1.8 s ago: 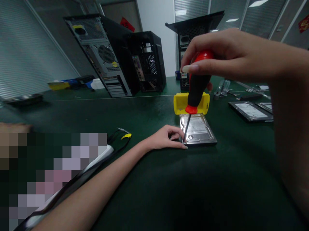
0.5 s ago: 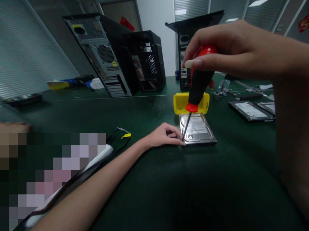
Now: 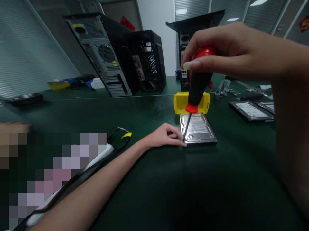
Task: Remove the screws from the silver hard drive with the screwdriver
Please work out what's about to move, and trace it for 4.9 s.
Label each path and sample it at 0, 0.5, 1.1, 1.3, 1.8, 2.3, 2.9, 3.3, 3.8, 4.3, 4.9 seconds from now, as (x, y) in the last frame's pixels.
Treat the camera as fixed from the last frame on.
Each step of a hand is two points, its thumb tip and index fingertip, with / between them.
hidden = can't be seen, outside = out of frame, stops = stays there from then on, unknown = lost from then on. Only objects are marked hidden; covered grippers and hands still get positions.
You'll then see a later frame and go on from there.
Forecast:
red and black screwdriver: (197, 90) (196, 90) (197, 90) (197, 91) (198, 90) (196, 91) (194, 91) (192, 91) (188, 90) stops
left hand: (184, 147)/(184, 144) (185, 148)/(184, 145) (185, 147)/(184, 145) (185, 146)/(184, 143) (183, 134)/(184, 135) (183, 137)/(184, 136) (185, 141)/(184, 138) (187, 142)/(185, 140) (187, 141)/(186, 140) (188, 141)/(186, 139) (186, 141)/(191, 134)
right hand: (195, 71)/(184, 73) (195, 71)/(182, 73) (195, 72)/(182, 74) (194, 77)/(182, 74) (196, 71)/(183, 70) (194, 73)/(183, 74) (190, 76)/(178, 72) (180, 72)/(178, 76) (187, 73)/(169, 68) (185, 71)/(170, 69) (184, 75)/(180, 71)

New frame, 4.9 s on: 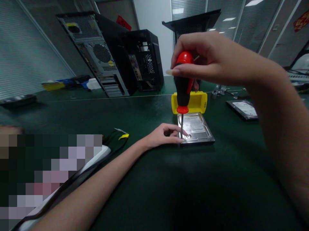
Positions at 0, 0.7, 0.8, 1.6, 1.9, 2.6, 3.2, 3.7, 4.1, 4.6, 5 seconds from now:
left hand: (183, 142)/(187, 134) (185, 151)/(189, 137) stops
right hand: (176, 77)/(174, 73) (183, 71)/(170, 73) (181, 72)/(167, 70) (177, 71)/(166, 72) (182, 60)/(177, 79) (173, 74)/(181, 84) (174, 67)/(173, 80) (175, 76)/(181, 84) (172, 77)/(181, 83) (172, 74)/(186, 82) (172, 71)/(187, 82)

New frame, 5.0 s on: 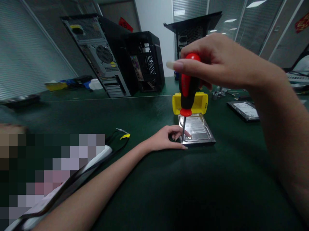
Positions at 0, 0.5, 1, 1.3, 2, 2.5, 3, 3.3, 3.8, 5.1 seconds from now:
right hand: (174, 72)/(188, 83) (178, 67)/(181, 84) (175, 70)/(180, 85) (174, 74)/(180, 87) (174, 74)/(179, 84) (177, 70)/(180, 85) (177, 75)/(184, 88) (176, 74)/(185, 88) (174, 76)/(172, 77) (177, 72)/(175, 83)

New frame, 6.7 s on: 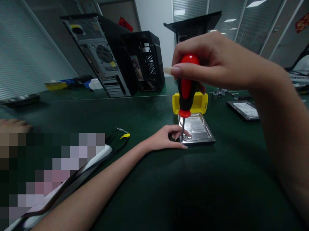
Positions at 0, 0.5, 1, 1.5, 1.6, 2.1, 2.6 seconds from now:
right hand: (174, 78)/(180, 85) (175, 78)/(175, 82) (174, 77)/(175, 81) (179, 83)/(177, 80) (179, 82)/(176, 81) (177, 84)/(172, 77) (179, 77)/(181, 82)

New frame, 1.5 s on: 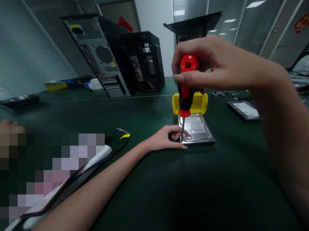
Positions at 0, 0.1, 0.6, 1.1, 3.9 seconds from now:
left hand: (186, 149)/(189, 137) (187, 149)/(190, 137) (187, 148)/(190, 136) (186, 149)/(189, 137) (184, 155)/(189, 141)
right hand: (179, 83)/(177, 80) (179, 83)/(176, 81) (176, 85)/(172, 77) (179, 77)/(181, 83) unknown

